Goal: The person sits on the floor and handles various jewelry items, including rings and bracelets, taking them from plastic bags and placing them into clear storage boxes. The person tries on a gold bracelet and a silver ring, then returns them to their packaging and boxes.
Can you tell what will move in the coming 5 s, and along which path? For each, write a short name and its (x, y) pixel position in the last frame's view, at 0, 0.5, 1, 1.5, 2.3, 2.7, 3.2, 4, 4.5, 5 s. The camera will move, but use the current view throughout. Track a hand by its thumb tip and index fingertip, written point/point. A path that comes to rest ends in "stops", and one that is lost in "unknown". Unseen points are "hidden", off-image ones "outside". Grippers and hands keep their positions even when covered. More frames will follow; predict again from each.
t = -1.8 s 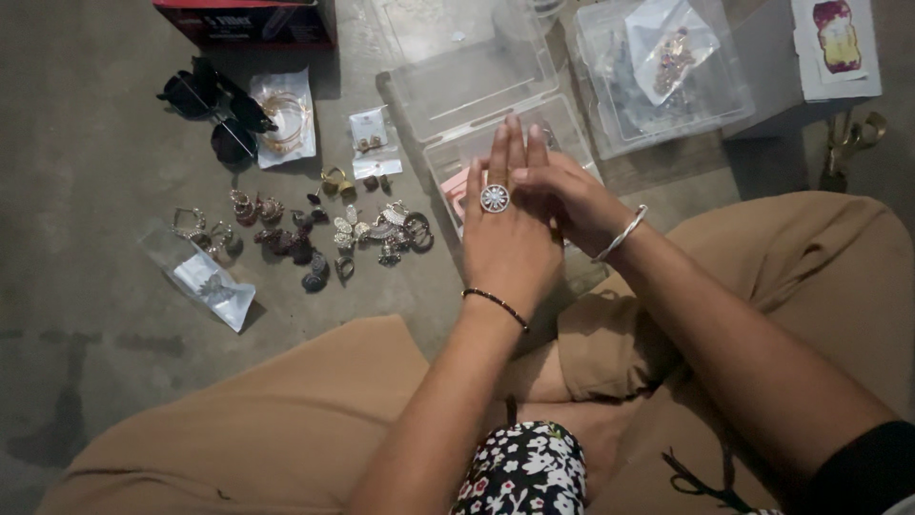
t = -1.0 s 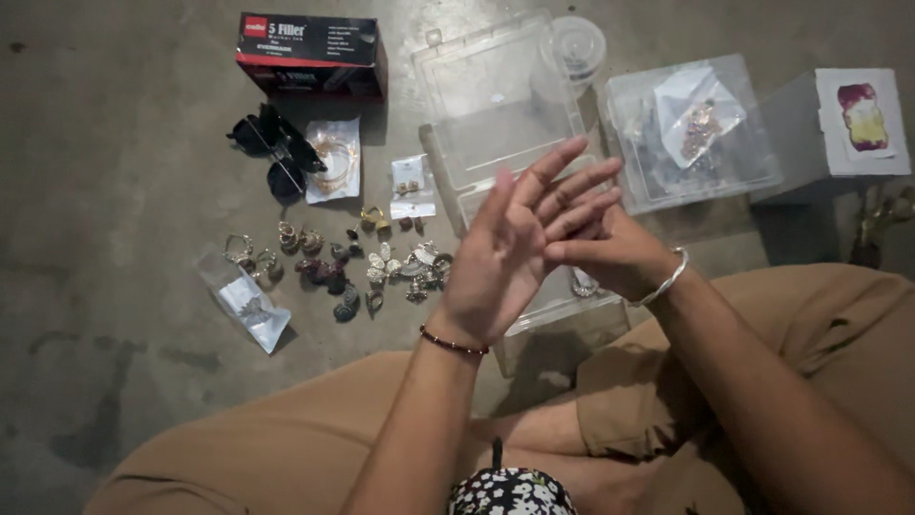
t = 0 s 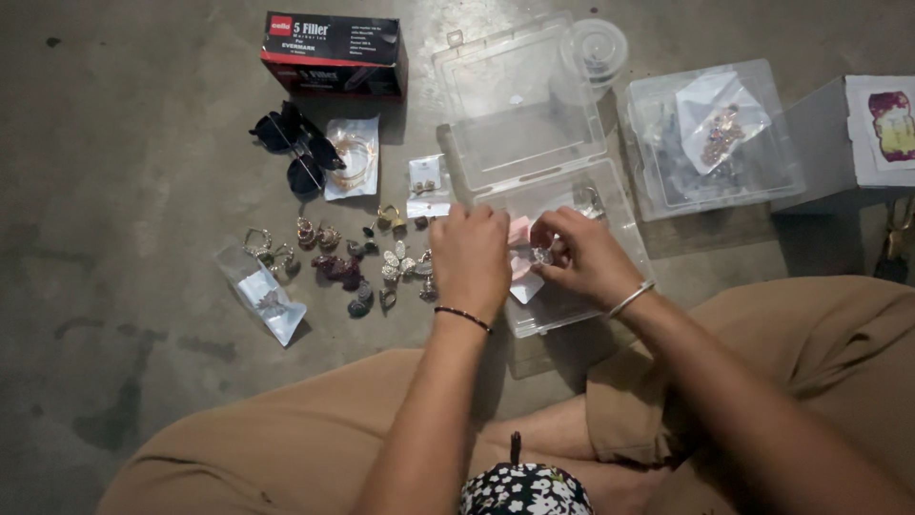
round silver ring: (542, 256) (530, 261) (527, 262) (536, 254) hidden hidden hidden hidden hidden (543, 208)
small pink ring box: (520, 246) (525, 236) (528, 241) (537, 245) (541, 246) (545, 242) (548, 231) (559, 214) (535, 212) (543, 210)
left hand: (499, 238)/(503, 227) (504, 239)/(510, 228) (505, 243)/(512, 230) (516, 240)/(525, 224) (535, 263)/(539, 235) (527, 263)/(537, 233) (531, 250)/(546, 210) (550, 246)/(550, 191) (534, 220)/(516, 196) (523, 217)/(521, 192)
right hand: (536, 270)/(540, 243) (542, 256)/(528, 238) (539, 255)/(537, 238) (546, 245)/(554, 234) (547, 242)/(557, 229) (548, 238)/(558, 228) (552, 231)/(555, 206) (564, 197)/(554, 187) (559, 212)/(557, 194) (547, 224)/(559, 189)

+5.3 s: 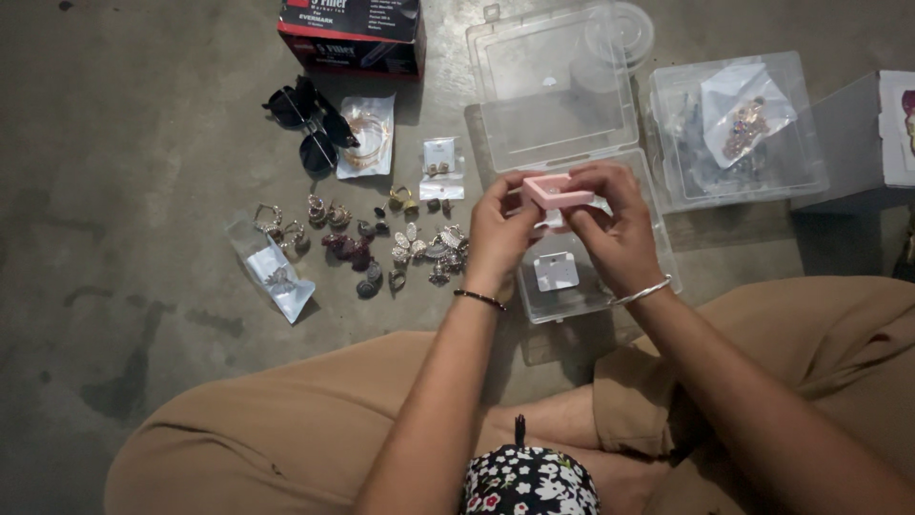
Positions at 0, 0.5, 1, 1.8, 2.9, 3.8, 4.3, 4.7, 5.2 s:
round silver ring: (557, 196) (552, 195) (558, 197) (550, 191) (461, 207) (276, 149) (262, 152) (247, 155) (247, 155)
small pink ring box: (556, 195) (556, 198) (559, 200) (550, 194) (462, 207) (278, 152) (263, 154) (247, 157) (247, 157)
small clear jewelry bag: hidden hidden hidden hidden hidden (602, 242) (602, 242) (602, 242) (620, 220)
left hand: (539, 198)/(538, 176) (542, 211)/(545, 172) (527, 193)/(548, 177) (538, 206)/(538, 177) (448, 210)/(445, 196) (252, 129)/(268, 157) (247, 120)/(220, 112) (510, 230)/(509, 215) (602, 234)/(585, 208)
right hand: (571, 213)/(570, 185) (572, 212)/(565, 190) (572, 214)/(569, 199) (567, 199)/(562, 167) (486, 212)/(480, 180) (294, 152)/(291, 141) (302, 177)/(293, 156) (624, 232)/(618, 214) (643, 252)/(629, 238)

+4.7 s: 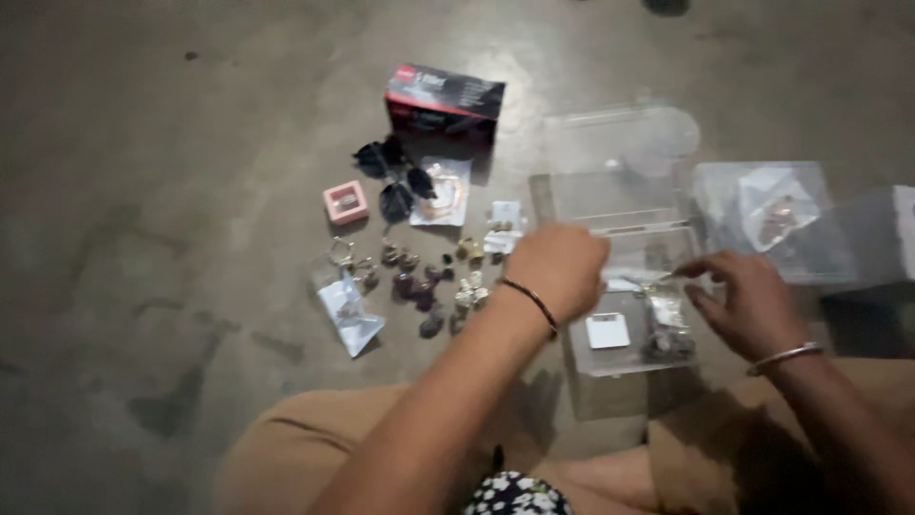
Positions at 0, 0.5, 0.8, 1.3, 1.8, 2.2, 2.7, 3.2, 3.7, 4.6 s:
small clear jewelry bag: (665, 309) (671, 284) (658, 272) (566, 291) (540, 259) (517, 283) (492, 216) (489, 197) (492, 189) (492, 189)
packet of gold stud earrings: (503, 225) (503, 225) (503, 225) (503, 225) (503, 225) (503, 225) (503, 225) (516, 211) (531, 196) (567, 188)
left hand: (591, 279)/(588, 266) (655, 295)/(637, 270) (644, 283)/(635, 250) (552, 286)/(552, 283) (539, 237)/(530, 224) (518, 262)/(509, 242) (469, 224)/(473, 200) (481, 233)/(480, 211) (483, 242)/(479, 219) (643, 268)/(650, 252)
right hand: (684, 292)/(678, 276) (697, 314)/(681, 300) (684, 277)/(693, 258) (606, 284)/(584, 265) (574, 274)/(563, 274) (539, 288)/(534, 267) (513, 209)/(519, 202) (503, 204)/(514, 199) (517, 226)/(511, 215) (693, 288)/(688, 259)

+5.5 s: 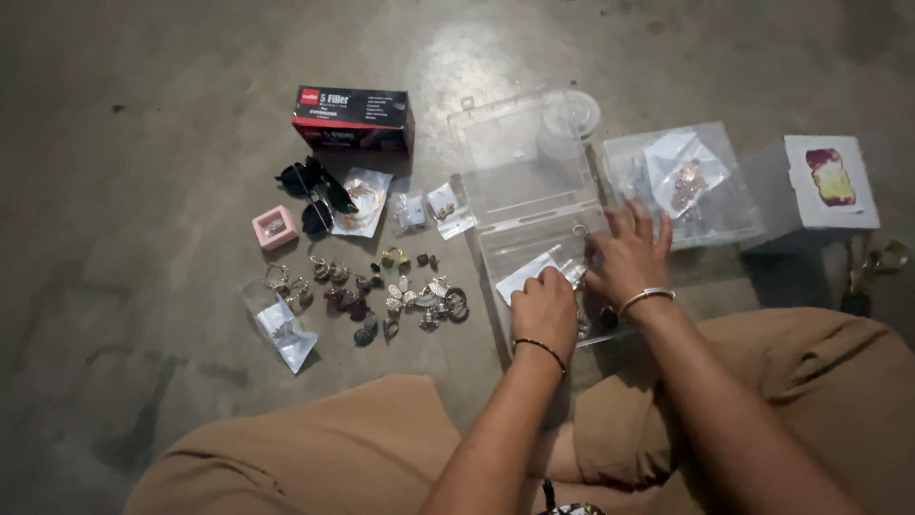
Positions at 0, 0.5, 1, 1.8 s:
silver earrings on a card: (575, 272) (600, 258) (579, 253) (473, 208)
flat white plastic packet: (526, 276) (564, 285) (533, 313) (533, 313)
left hand: (562, 299)/(555, 286) (544, 284)/(548, 235) (564, 251)/(577, 245) (468, 208)/(482, 196)
right hand: (589, 276)/(593, 256) (600, 264)/(600, 249) (587, 256)/(573, 249) (494, 195)/(490, 183)

